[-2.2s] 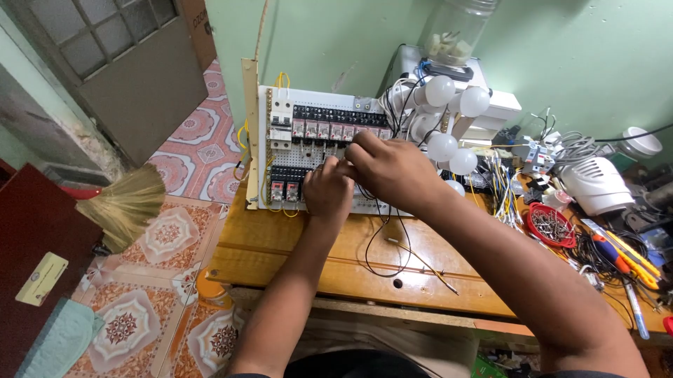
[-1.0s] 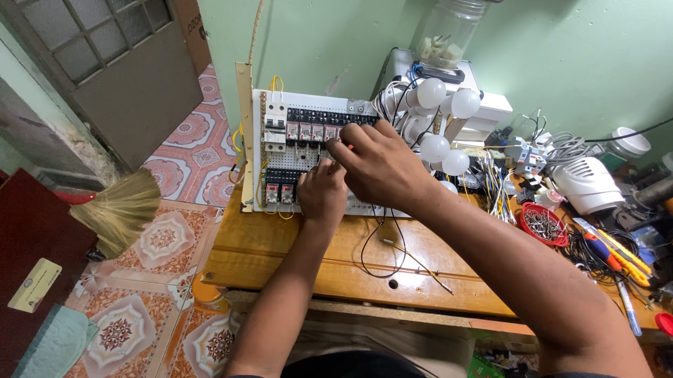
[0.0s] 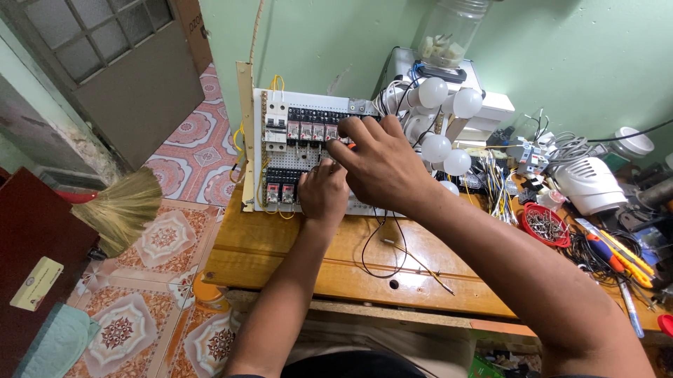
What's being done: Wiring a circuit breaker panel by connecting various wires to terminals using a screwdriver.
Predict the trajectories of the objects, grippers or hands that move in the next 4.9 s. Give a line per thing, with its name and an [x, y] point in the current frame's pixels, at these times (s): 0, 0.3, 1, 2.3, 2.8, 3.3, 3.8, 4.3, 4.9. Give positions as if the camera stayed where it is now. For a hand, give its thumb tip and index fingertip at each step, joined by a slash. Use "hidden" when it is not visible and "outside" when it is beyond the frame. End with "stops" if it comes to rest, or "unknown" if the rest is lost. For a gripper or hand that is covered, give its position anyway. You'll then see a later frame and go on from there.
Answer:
orange and blue screwdriver: [350, 145] [353, 148] hidden [481, 261] [477, 266] [483, 267] [513, 287] [642, 267] [621, 262]
left hand: [340, 171]/[339, 171] [339, 171]/[341, 171] [341, 170]/[339, 169] [342, 162]/[345, 166] [344, 162]/[347, 158] stops
right hand: [352, 162]/[339, 149] [350, 163]/[342, 154] [355, 162]/[347, 159] [502, 271]/[510, 269] [497, 272]/[505, 269] [495, 271]/[505, 266] [536, 264]/[535, 250] [634, 260]/[634, 241] [608, 265]/[609, 247]

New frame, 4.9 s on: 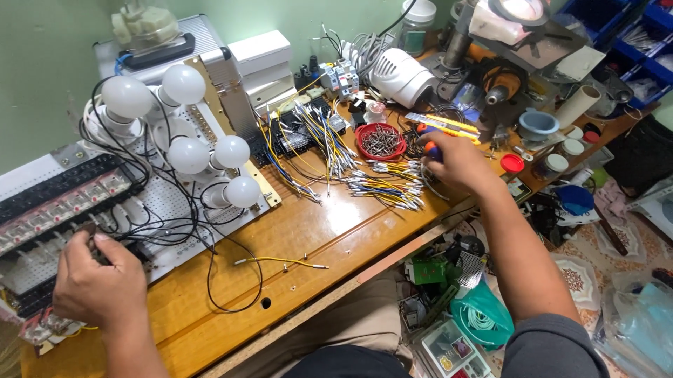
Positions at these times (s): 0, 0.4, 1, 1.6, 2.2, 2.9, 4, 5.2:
orange and blue screwdriver: [432, 152] [417, 162] [404, 164] [416, 153] [384, 174] [257, 283] [309, 249] [324, 263]
short black jumper wire with white ends: hidden hidden hidden hidden [361, 166] [217, 295] hidden hidden
left hand: [92, 237]/[89, 233] [94, 235]/[90, 231] [93, 236]/[90, 231] [96, 237]/[91, 231] [136, 244]/[127, 238] [224, 304]/[223, 294] [97, 244]/[105, 256] [110, 233]/[113, 247]
right hand: [424, 162]/[420, 143] [415, 172]/[401, 155] [403, 178]/[400, 168] [413, 166]/[397, 152] [360, 179]/[365, 152] [219, 303]/[226, 287] [280, 251]/[278, 242] [294, 268]/[296, 267]

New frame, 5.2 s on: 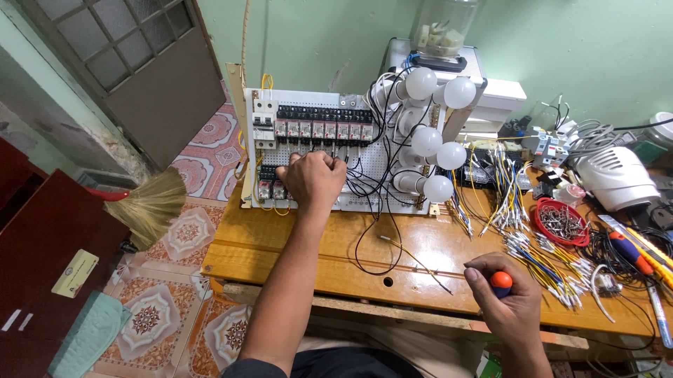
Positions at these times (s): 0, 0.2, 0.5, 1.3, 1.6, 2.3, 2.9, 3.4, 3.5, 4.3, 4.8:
orange and blue screwdriver: [500, 285] [498, 287] [499, 296] [496, 304] [493, 306] [491, 306] [476, 309] [456, 307] [452, 307] [346, 155] [336, 152]
left hand: [339, 162]/[334, 172] [338, 162]/[335, 172] [339, 163]/[333, 175] [337, 154]/[334, 160] [336, 154]/[334, 157] [341, 153]/[335, 160] [340, 150]/[336, 156] [336, 151]/[336, 156] [337, 151]/[336, 156] [336, 158]/[336, 165] [338, 157]/[336, 168]
right hand: [468, 271]/[468, 271] [466, 274]/[466, 274] [467, 282]/[467, 283] [466, 292]/[464, 291] [464, 293]/[462, 294] [461, 295]/[460, 295] [451, 313]/[450, 296] [441, 314]/[432, 298] [431, 318]/[428, 299] [353, 165]/[350, 161] [342, 161]/[339, 159]

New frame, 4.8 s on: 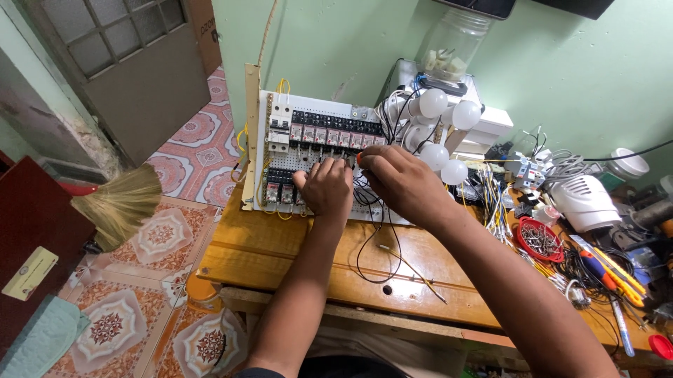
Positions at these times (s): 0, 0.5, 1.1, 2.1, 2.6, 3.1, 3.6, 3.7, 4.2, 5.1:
orange and blue screwdriver: [361, 160] [357, 157] [353, 153] [352, 157] [353, 157] [392, 158] [388, 205] [376, 203] [359, 200] [362, 195]
short black jumper wire with white ends: hidden hidden hidden hidden hidden hidden hidden [325, 168] [335, 153] [347, 162]
left hand: [344, 166]/[340, 176] [338, 166]/[339, 175] [335, 168]/[342, 175] [336, 167]/[343, 170] [339, 165]/[340, 172] [350, 189]/[340, 169] [333, 186]/[339, 168] [330, 171]/[335, 157] [338, 152]/[336, 142] [341, 162]/[347, 158]
right hand: [366, 169]/[364, 166] [359, 177]/[357, 175] [360, 167]/[352, 159] [362, 161]/[362, 154] [350, 164]/[367, 161] [392, 133]/[394, 149] [382, 165]/[377, 170] [364, 168]/[363, 164] [342, 175]/[338, 161] [357, 163]/[357, 159]

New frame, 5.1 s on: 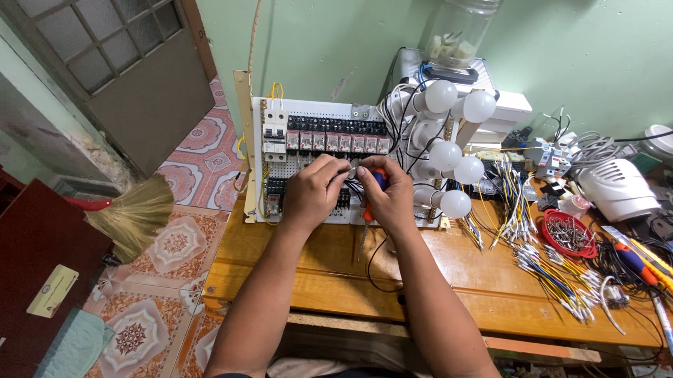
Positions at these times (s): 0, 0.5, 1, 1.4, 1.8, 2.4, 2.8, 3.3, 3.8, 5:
orange and blue screwdriver: [370, 205] [364, 209] [366, 208] [366, 206] [365, 210] [365, 212] [366, 211] [365, 211] [366, 213] [363, 218]
short black jumper wire with white ends: [351, 170] [351, 173] [351, 174] [345, 178] [342, 175] [342, 178] [341, 179] [340, 179] [341, 178] hidden
left hand: [344, 171]/[351, 166] [346, 176]/[349, 173] [345, 178]/[344, 174] [334, 174]/[329, 174] [336, 170]/[337, 167] [330, 175]/[336, 175] [334, 176]/[331, 176] [331, 174]/[329, 169] [333, 174]/[336, 171] [333, 176]/[331, 173]
right hand: [362, 171]/[362, 166] [358, 172]/[357, 177] [361, 170]/[359, 175] [358, 171]/[357, 172] [350, 179]/[348, 172] [350, 184]/[347, 173] [349, 184]/[346, 174] [348, 185]/[346, 175] [348, 188]/[344, 175] [351, 202]/[346, 159]

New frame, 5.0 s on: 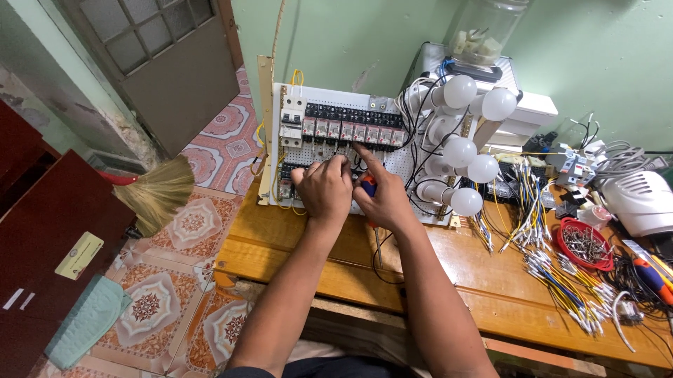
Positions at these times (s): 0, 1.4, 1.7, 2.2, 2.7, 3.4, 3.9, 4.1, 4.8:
orange and blue screwdriver: [370, 207] [381, 203] [381, 203] [379, 204] [381, 203] [338, 155] [346, 153] [349, 152] [328, 146]
right hand: [359, 190]/[358, 148] [369, 181]/[367, 146] [369, 181]/[366, 148] [367, 180]/[365, 151] [384, 158]/[380, 139] [344, 152]/[335, 147] [343, 162]/[328, 157] [340, 165]/[336, 158] [340, 166]/[315, 154]

